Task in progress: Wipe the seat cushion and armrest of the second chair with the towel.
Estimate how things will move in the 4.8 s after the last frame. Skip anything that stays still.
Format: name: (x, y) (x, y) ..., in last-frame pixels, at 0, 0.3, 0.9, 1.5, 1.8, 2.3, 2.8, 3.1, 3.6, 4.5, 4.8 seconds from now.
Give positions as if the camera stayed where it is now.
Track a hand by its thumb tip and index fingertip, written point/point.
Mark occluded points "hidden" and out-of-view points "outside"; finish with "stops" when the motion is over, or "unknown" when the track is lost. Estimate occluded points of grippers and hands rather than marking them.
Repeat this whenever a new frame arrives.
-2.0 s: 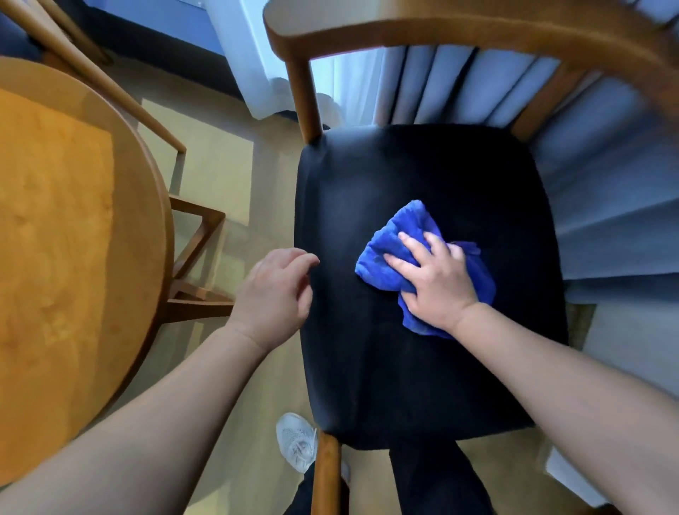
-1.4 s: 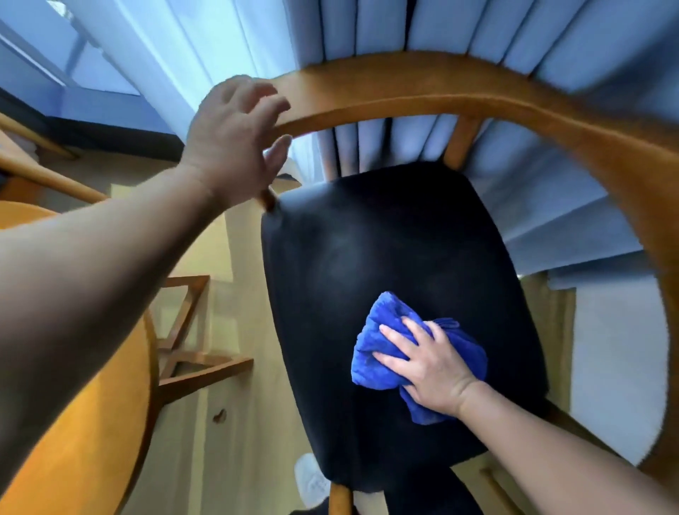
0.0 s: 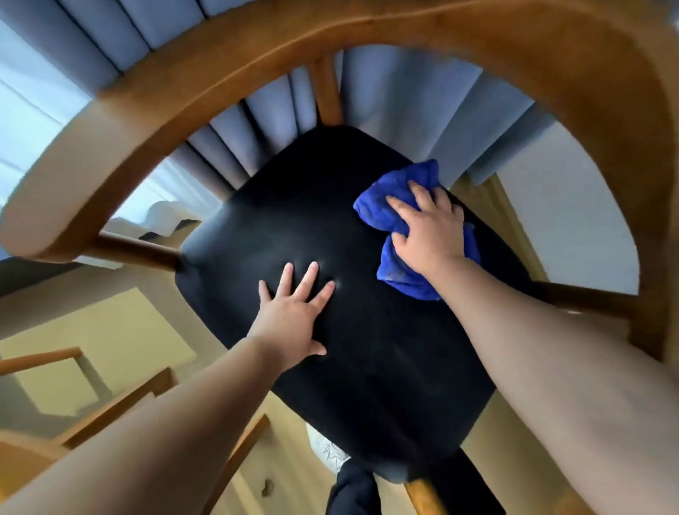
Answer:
blue towel: (416, 229) (440, 318) (448, 259) (475, 333) (464, 346) (460, 368) (406, 269) (363, 259) (350, 339) (57, 202) (112, 128)
left hand: (328, 347)/(332, 277) (328, 345)/(332, 275) (330, 342)/(332, 275) (331, 341)/(331, 275) (332, 342)/(331, 276) (331, 341)/(331, 276) (266, 345)/(267, 312) (238, 350)/(241, 317) (177, 362)/(179, 323) outside (16, 345)/(16, 312)
right hand: (397, 230)/(391, 199) (419, 336)/(423, 295) (429, 242)/(438, 212) (462, 319)/(493, 298) (461, 331)/(487, 312) (447, 356)/(479, 333) (398, 258)/(401, 226) (337, 269)/(331, 234) (355, 379)/(318, 357) (80, 278)/outside (136, 200)/(38, 129)

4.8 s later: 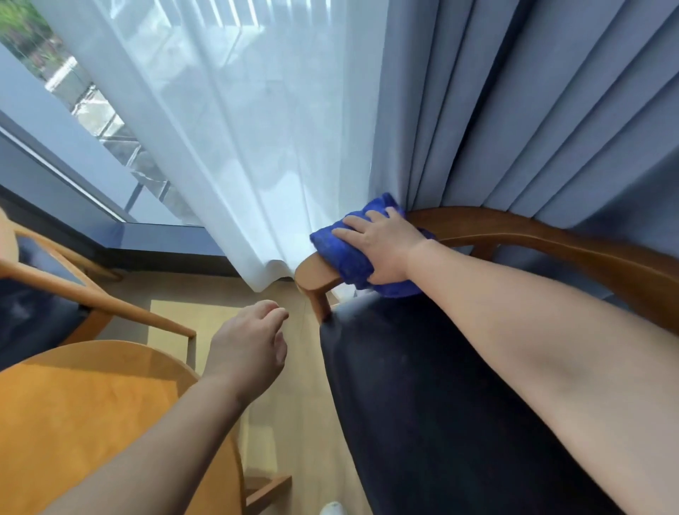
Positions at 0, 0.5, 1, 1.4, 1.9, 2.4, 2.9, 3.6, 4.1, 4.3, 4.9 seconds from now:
blue towel: (369, 245) (418, 229) (489, 222) (544, 232) (623, 257) outside outside outside outside outside outside
left hand: (281, 337)/(286, 319) (352, 281)/(348, 264) (396, 264)/(401, 250) (439, 266)/(445, 253) (466, 298)/(474, 282) (495, 327)/(502, 305) (524, 380)/(539, 358) (538, 513)/(550, 479) outside outside outside
right hand: (359, 284)/(335, 232) (409, 262)/(389, 214) (496, 268)/(471, 220) (528, 258)/(506, 217) (590, 274)/(580, 224) (662, 318)/(678, 261) outside outside outside outside outside

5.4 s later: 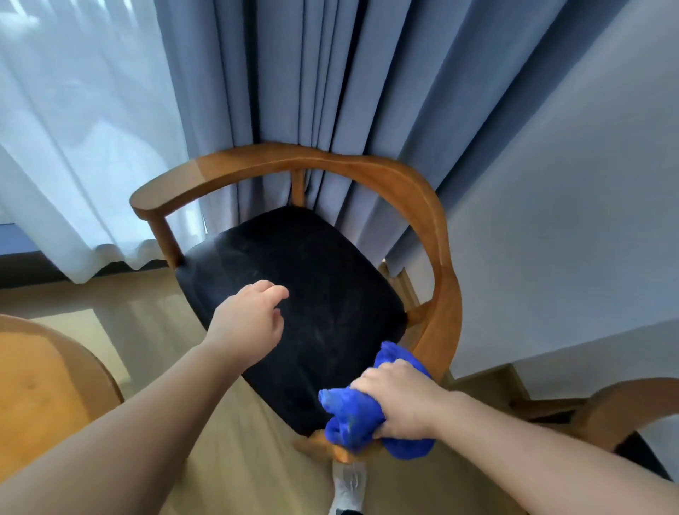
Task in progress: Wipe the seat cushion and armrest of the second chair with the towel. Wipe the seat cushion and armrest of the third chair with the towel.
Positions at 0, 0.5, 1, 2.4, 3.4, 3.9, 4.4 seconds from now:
blue towel: (380, 404) (428, 224) (387, 184) (386, 184) (514, 313) outside outside
left hand: (277, 307)/(287, 290) (349, 279)/(354, 266) (317, 296)/(323, 280) (317, 264)/(321, 252) (458, 311)/(476, 261) outside outside
right hand: (369, 438)/(361, 405) (427, 245)/(411, 234) (385, 203)/(376, 199) (389, 205)/(373, 195) (521, 317)/(494, 291) outside outside

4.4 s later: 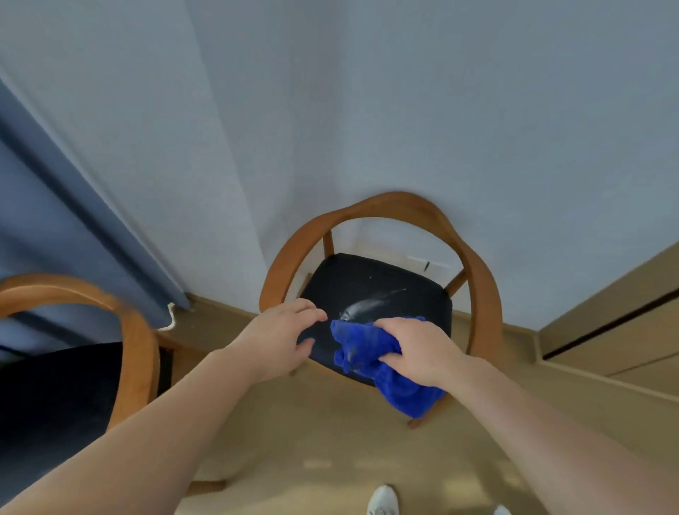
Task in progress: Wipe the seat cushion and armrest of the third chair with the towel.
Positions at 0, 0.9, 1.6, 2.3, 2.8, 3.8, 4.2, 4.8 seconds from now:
blue towel: (384, 361) (349, 306) (334, 322) (313, 311) (326, 338) (331, 343) (329, 313) (341, 263)
left hand: (315, 335)/(330, 311) (290, 280)/(291, 265) (284, 284)/(285, 269) (279, 282)/(284, 270) (279, 284)/(285, 271) (289, 273)/(291, 261) (294, 255)/(297, 242) (295, 256)/(295, 245)
right hand: (379, 352)/(370, 330) (347, 299)/(344, 285) (331, 345)/(326, 326) (305, 326)/(298, 314) (337, 361)/(318, 348) (339, 368)/(323, 353) (331, 335)/(320, 317) (336, 264)/(330, 253)

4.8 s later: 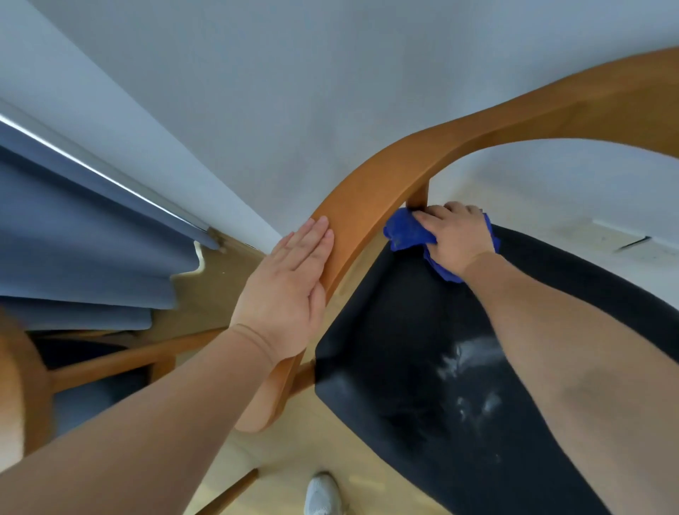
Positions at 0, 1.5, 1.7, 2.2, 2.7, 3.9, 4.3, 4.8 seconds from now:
blue towel: (439, 239) (506, 239) (513, 240) (507, 297) (449, 453) (465, 505) (609, 348) (597, 293)
left hand: (321, 270)/(329, 228) (332, 287)/(350, 247) (333, 286)/(352, 246) (335, 282)/(351, 248) (340, 280)/(354, 244) (354, 297)/(386, 248) (447, 373)/(467, 340) (465, 386)/(477, 348)
right hand: (427, 240)/(417, 214) (508, 244)/(506, 214) (514, 242)/(509, 213) (485, 323)/(485, 282) (442, 500)/(428, 440) outside/(445, 505) (606, 366)/(598, 319) (590, 302)/(570, 280)

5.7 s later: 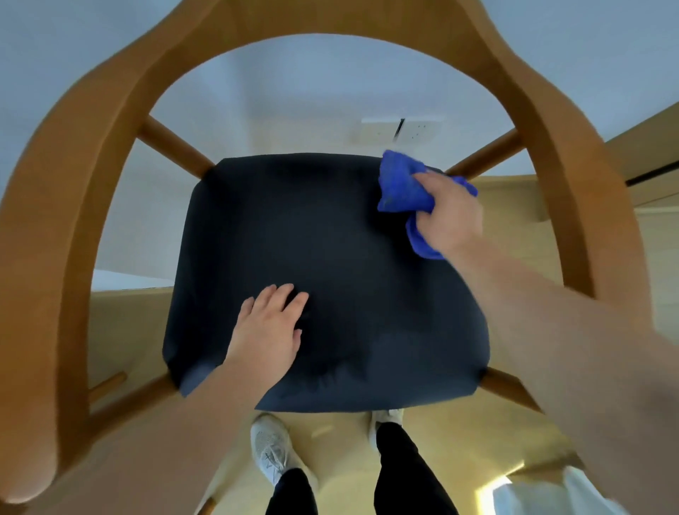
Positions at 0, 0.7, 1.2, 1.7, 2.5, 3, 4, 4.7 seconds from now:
blue towel: (422, 200) (439, 296) (458, 274) (451, 221) (454, 323) (428, 393) (365, 441) (297, 432)
left hand: (302, 327)/(304, 289) (318, 332)/(322, 292) (317, 332)/(322, 292) (317, 332)/(322, 292) (316, 330)/(320, 290) (318, 335)/(317, 296) (215, 452)/(228, 420) outside/(160, 496)
right hand: (425, 204)/(411, 177) (420, 318)/(422, 279) (455, 289)/(461, 250) (450, 231)/(439, 204) (433, 342)/(442, 304) (416, 432)/(412, 384) (373, 493)/(359, 441) (310, 439)/(286, 397)

